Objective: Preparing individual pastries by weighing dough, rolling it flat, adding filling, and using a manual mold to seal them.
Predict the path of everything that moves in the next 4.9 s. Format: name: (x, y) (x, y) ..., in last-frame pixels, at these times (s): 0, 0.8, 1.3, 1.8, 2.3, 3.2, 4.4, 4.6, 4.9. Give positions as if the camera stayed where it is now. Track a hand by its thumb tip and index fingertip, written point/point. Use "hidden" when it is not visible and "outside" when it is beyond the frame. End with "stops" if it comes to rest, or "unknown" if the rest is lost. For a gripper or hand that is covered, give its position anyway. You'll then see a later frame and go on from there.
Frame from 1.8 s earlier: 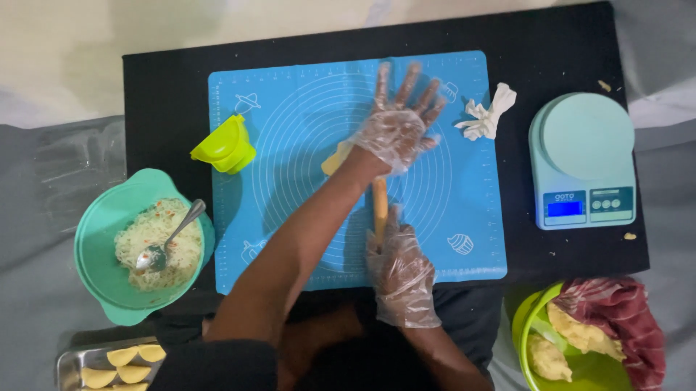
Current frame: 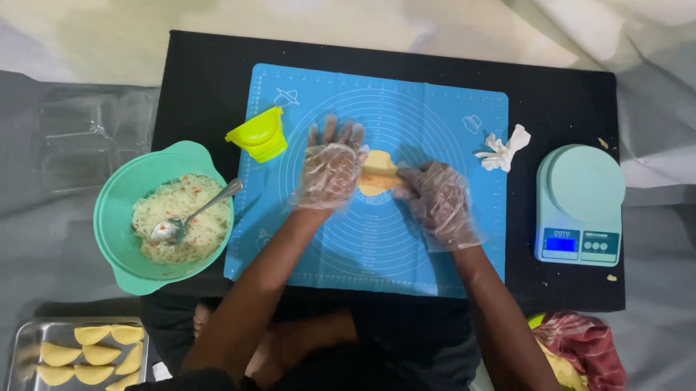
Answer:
wooden rolling pin: (377, 179) (376, 158) (375, 142) (376, 131) (379, 128) (375, 166) (368, 192) (366, 196) (364, 203)
left hand: (369, 156)/(365, 127) (360, 114)/(351, 79) (361, 92)/(354, 59) (363, 71)/(353, 47) (369, 60)/(359, 47) (361, 134)/(356, 98) (350, 179)/(347, 148) (348, 185)/(346, 153) (342, 195)/(347, 163)
right hand: (396, 194)/(400, 174) (407, 143)/(403, 96) (403, 128)/(406, 75) (412, 85)/(419, 46) (410, 137)/(406, 119) (396, 175)/(399, 163) (395, 216)/(388, 185) (395, 224)/(386, 190) (376, 213)/(380, 198)

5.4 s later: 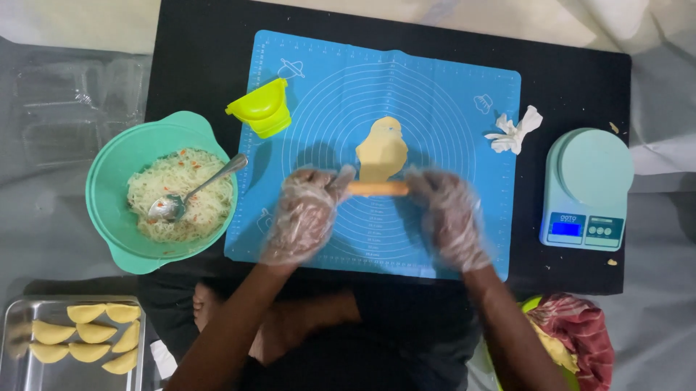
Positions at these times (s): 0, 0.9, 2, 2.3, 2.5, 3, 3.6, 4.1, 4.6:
wooden rolling pin: (376, 189) (381, 176) (397, 212) (373, 207) (359, 199) (343, 199) (322, 198) (311, 169) (284, 153)
small piece of yellow dough: (382, 150) (382, 150) (382, 150) (382, 150) (382, 150) (382, 150) (382, 150) (382, 150) (376, 164)
left hand: (319, 186)/(329, 180) (359, 189)/(355, 153) (361, 234)/(373, 208) (364, 250)/(374, 224) (367, 257)/(376, 229) (357, 260)/(359, 229) (349, 252)/(346, 217) (327, 239)/(320, 199) (368, 154)/(353, 141)
right hand: (402, 192)/(405, 179) (424, 176)/(400, 144) (444, 214)/(425, 180) (397, 180)/(395, 164) (363, 166)/(358, 149) (316, 166)/(307, 112) (277, 163)/(291, 90) (392, 132)/(390, 118) (387, 138)/(388, 135)

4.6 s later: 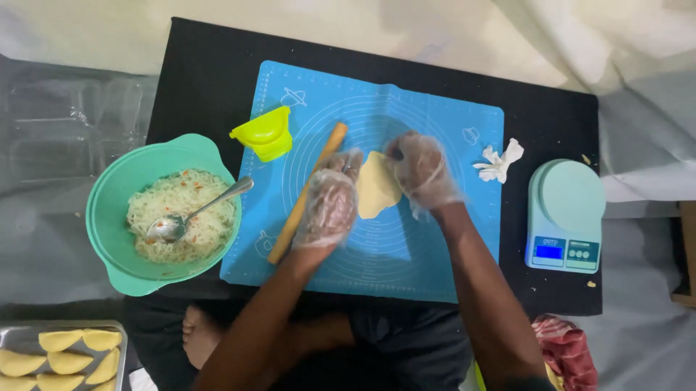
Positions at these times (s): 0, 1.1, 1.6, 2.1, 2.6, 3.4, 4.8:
small piece of yellow dough: (376, 186) (382, 182) (384, 189) (388, 201) (397, 148) (412, 142) (410, 128)
left hand: (369, 176)/(354, 163) (377, 169)/(371, 172) (376, 167)/(375, 167) (365, 193)/(382, 172) (404, 136)/(393, 144) (419, 144)/(417, 117) (412, 126)/(404, 128)
right hand: (389, 161)/(389, 158) (393, 162)/(393, 154) (399, 173)/(398, 167) (398, 185)/(392, 172) (399, 149)/(402, 131) (419, 130)/(412, 138) (415, 135)/(407, 139)

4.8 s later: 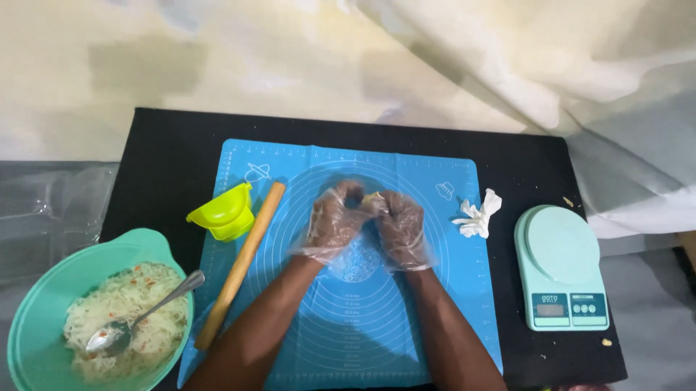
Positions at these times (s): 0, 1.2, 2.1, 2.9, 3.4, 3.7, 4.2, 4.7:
left hand: (372, 200)/(366, 202) (370, 214)/(366, 200) (370, 212)/(366, 193) (361, 203)/(363, 200) (381, 210)/(364, 208) (367, 201)/(359, 213) (375, 215)/(370, 203) (369, 203)/(365, 199)
right hand: (377, 207)/(370, 212) (376, 206)/(374, 196) (365, 210)/(363, 216) (345, 222)/(363, 190) (381, 201)/(376, 219) (361, 215)/(369, 189) (360, 208)/(361, 208) (383, 199)/(380, 219)

